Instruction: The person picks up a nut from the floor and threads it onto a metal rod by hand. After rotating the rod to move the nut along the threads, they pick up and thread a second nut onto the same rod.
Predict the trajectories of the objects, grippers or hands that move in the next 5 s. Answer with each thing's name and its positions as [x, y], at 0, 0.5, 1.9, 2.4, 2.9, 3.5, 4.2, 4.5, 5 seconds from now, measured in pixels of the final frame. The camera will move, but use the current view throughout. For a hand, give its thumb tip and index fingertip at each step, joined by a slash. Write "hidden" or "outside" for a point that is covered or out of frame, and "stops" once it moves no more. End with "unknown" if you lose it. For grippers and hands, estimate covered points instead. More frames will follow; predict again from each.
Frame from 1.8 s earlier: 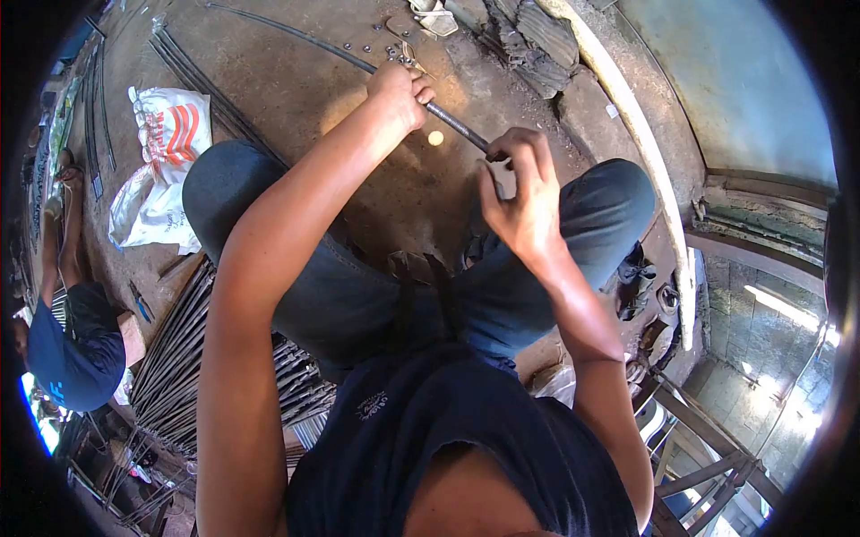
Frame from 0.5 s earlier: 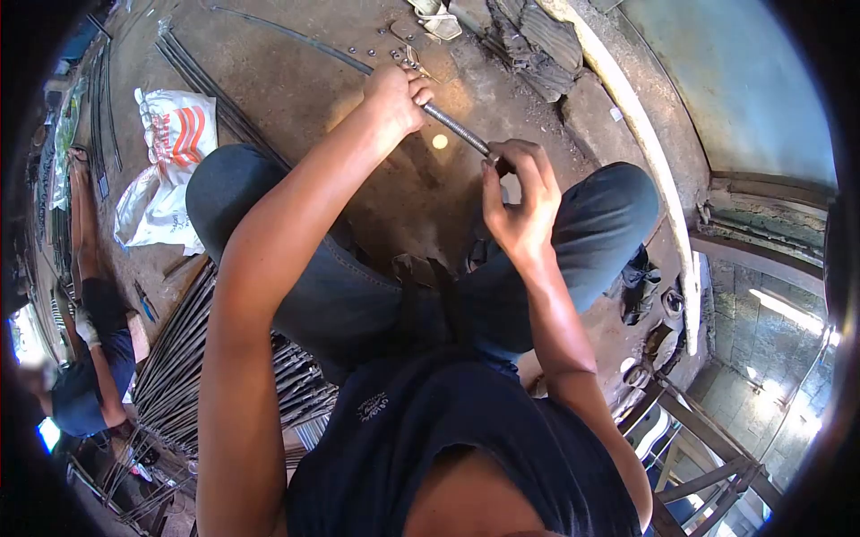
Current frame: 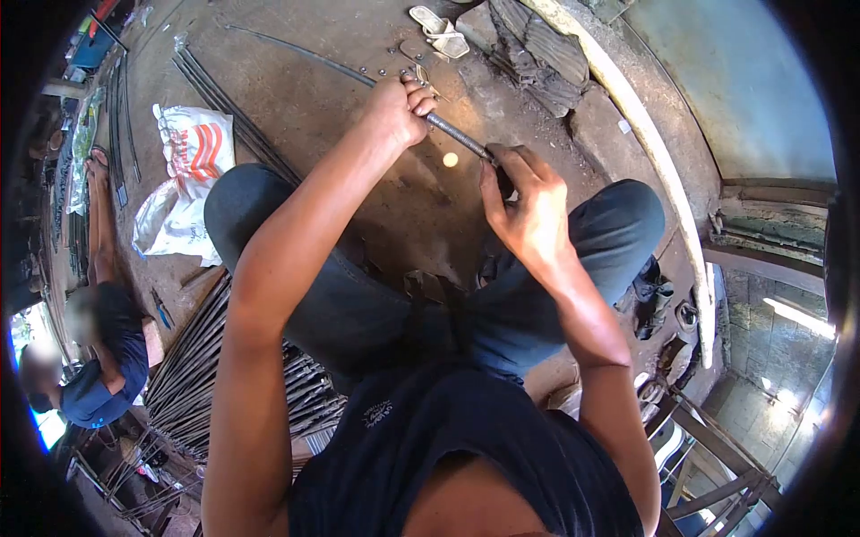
left hand: [404, 77]/[408, 78] [403, 48]/[428, 78] [459, 22]/outside [455, 9]/outside [454, 18]/outside [463, 18]/outside [453, 10]/outside [471, 13]/outside [471, 5]/outside
right hand: [491, 171]/[492, 151] [509, 136]/[510, 118] [514, 30]/outside [520, 21]/outside [514, 30]/outside [525, 35]/outside [522, 31]/outside [520, 17]/outside [523, 6]/outside

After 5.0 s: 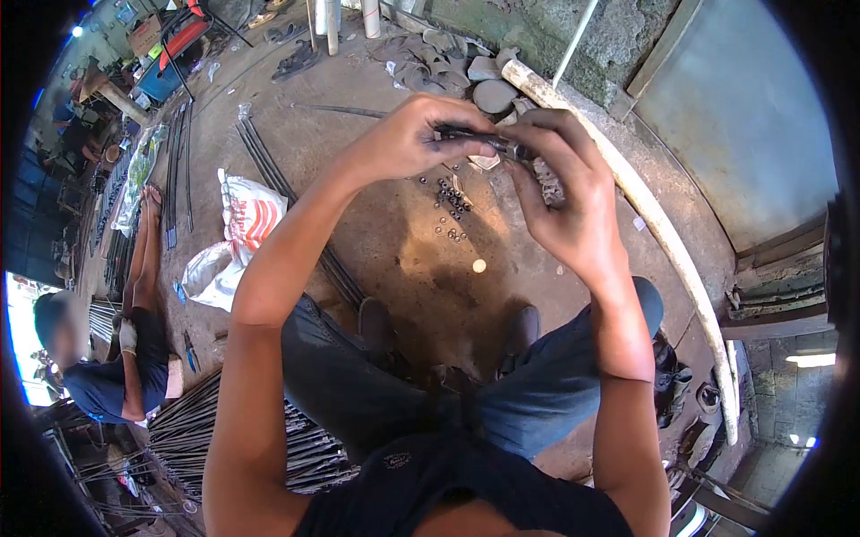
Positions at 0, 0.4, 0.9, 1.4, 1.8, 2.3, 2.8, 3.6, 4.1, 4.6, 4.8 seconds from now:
steel hex nut: hidden hidden hidden hidden hidden hidden hidden [525, 206] [547, 191] [516, 160] [501, 166]
left hand: [484, 154]/[491, 137] [485, 150]/[494, 131] [483, 153]/[494, 134] [498, 169]/[511, 134] [426, 165]/[431, 141] [422, 147]/[421, 131] [416, 147]/[414, 131] [396, 111]/[392, 94] [389, 127]/[390, 108] [406, 141]/[404, 124] [413, 143]/[413, 124]
right hand: [513, 163]/[511, 131] [523, 172]/[509, 151] [510, 162]/[517, 135] [517, 172]/[522, 158] [495, 210]/[495, 182] [443, 237]/[449, 240] [431, 233]/[433, 224] [528, 274]/[537, 194] [544, 213]/[544, 170] [510, 175]/[511, 140] [504, 181]/[502, 152]

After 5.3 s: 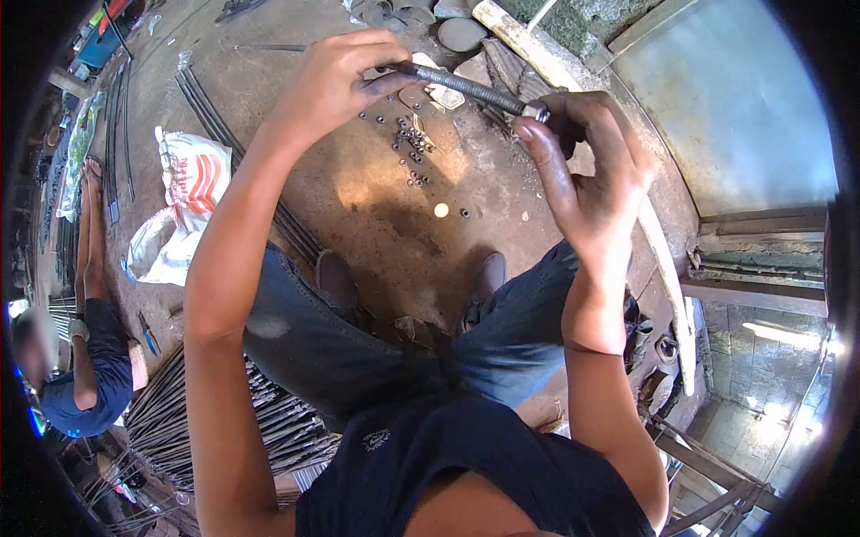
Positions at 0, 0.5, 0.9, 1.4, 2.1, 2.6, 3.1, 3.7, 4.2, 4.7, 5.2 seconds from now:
steel hex nut: [535, 113] [530, 115] [525, 119] [540, 117] [534, 118] [530, 117] [532, 123] [534, 130] [533, 131] [532, 132] [538, 140]
left hand: [399, 81]/[401, 57] [395, 82]/[400, 60] [394, 81]/[397, 59] [397, 79]/[397, 58] [404, 84]/[403, 63] [402, 82]/[400, 62] [404, 91]/[405, 68] stops
right hand: [514, 132]/[548, 107] [512, 139]/[544, 110] [514, 139]/[540, 106] [527, 140]/[550, 104] [504, 133]/[543, 120] [510, 140]/[541, 116] [508, 131]/[538, 144] [508, 148]/[542, 132] [509, 138]/[541, 147] [505, 149]/[540, 135] [515, 151]/[537, 135]

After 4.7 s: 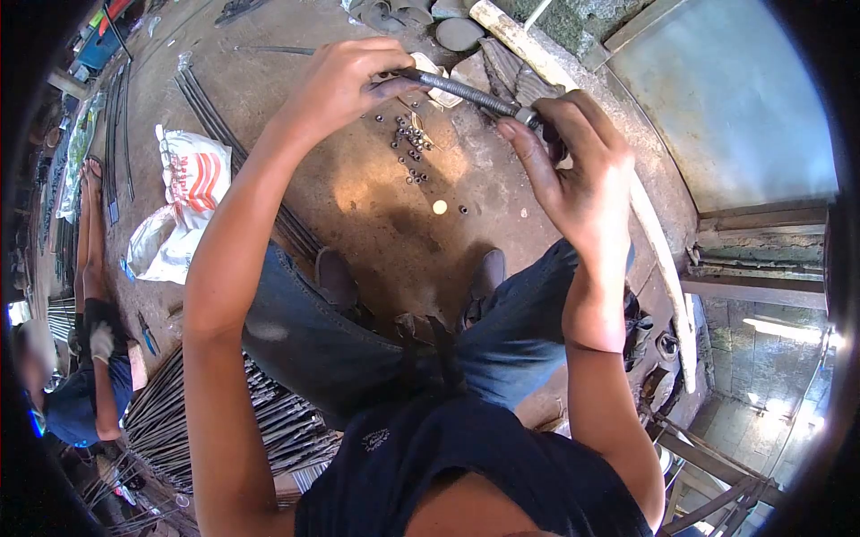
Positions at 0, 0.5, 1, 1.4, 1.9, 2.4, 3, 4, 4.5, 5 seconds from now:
steel hex nut: [528, 118] [534, 125] [530, 127] [342, 191] stops
steel hex nut: hidden hidden hidden hidden hidden hidden [414, 146] [544, 113] [552, 121] [544, 116]
left hand: [404, 87]/[406, 62] [406, 87]/[409, 65] [408, 90]/[412, 69] [439, 108]/[451, 82] [428, 86]/[444, 64] [424, 58]/[426, 52] [419, 91]/[431, 65] [440, 88]/[457, 65] [443, 92]/[462, 71] [441, 94]/[465, 72]
right hand: [502, 131]/[536, 118] [512, 133]/[533, 118] [517, 155]/[520, 120] [516, 149]/[524, 131] [455, 161]/[452, 165] [401, 178]/[410, 162] [425, 146]/[419, 140] [539, 130]/[554, 104] [544, 131]/[556, 105] [537, 125]/[557, 111]

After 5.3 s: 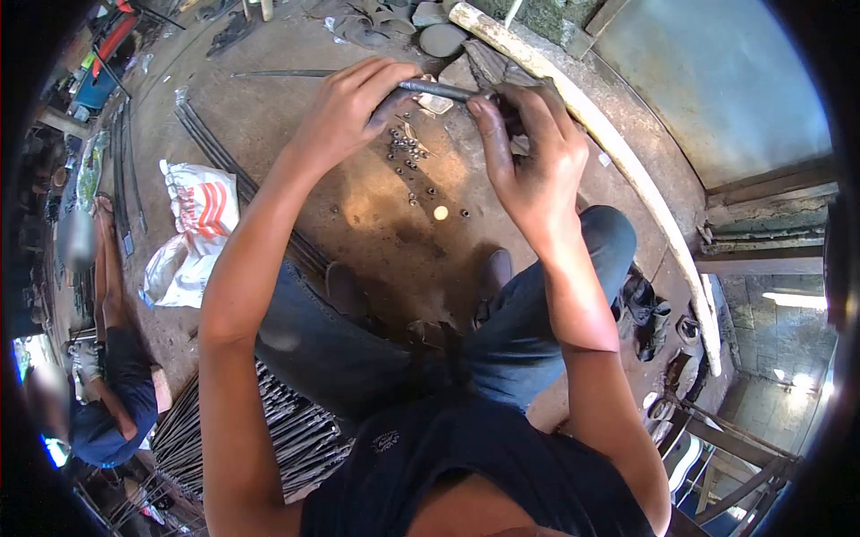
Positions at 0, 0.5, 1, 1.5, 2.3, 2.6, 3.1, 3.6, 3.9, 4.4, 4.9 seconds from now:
steel hex nut: [489, 98] [341, 134] [325, 122] [310, 114] [371, 112] [389, 118] [460, 103] [452, 116] [436, 120] [420, 123] [425, 131]
left hand: [402, 97]/[415, 73] [341, 85]/[310, 68] [344, 62]/[335, 77] [326, 48]/[319, 69] [373, 64]/[367, 59] [375, 96]/[383, 66] [400, 71]/[372, 89] [401, 76]/[390, 75] [407, 80]/[392, 78] [408, 75]/[385, 87] [421, 92]/[402, 93]
right hand: [476, 108]/[499, 95] [347, 162]/[349, 109] [336, 152]/[331, 88] [314, 144]/[321, 90] [380, 139]/[370, 94] [403, 142]/[385, 93] [453, 113]/[469, 78] [469, 128]/[459, 98] [436, 144]/[446, 100] [429, 139]/[426, 107] [430, 140]/[447, 124]

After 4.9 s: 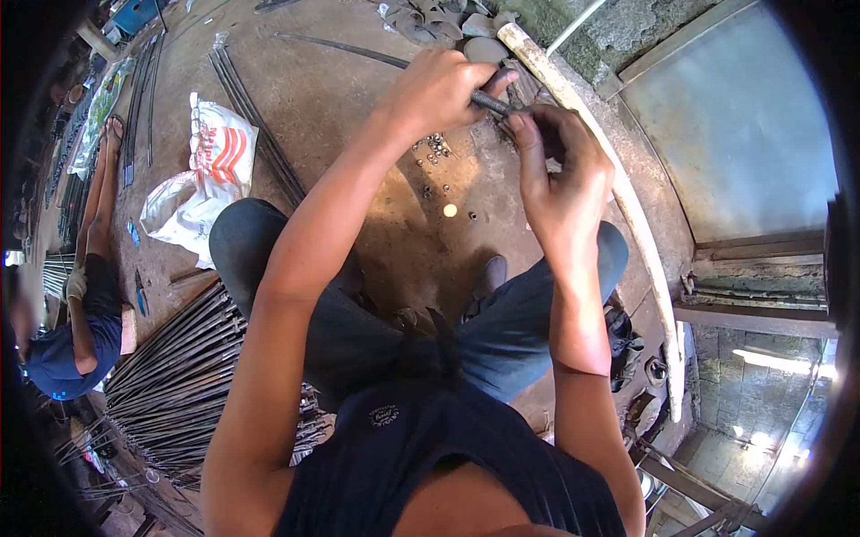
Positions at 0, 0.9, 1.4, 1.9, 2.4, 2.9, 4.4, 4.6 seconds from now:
steel hex nut: [516, 115] [517, 122] [523, 135] [525, 155] [526, 152] [526, 146] hidden [520, 154]
left hand: [500, 88]/[482, 84] [507, 97]/[485, 93] [485, 112]/[485, 98] [487, 138]/[490, 120] [491, 132]/[494, 115] [495, 126]/[497, 112] [490, 137]/[492, 124] [487, 136]/[490, 121]
right hand: [518, 124]/[534, 115] [514, 131]/[531, 131] [510, 143]/[536, 137] [523, 168]/[542, 152] [532, 138]/[535, 186] [517, 166]/[537, 157] [515, 162]/[536, 151] [502, 163]/[525, 143]

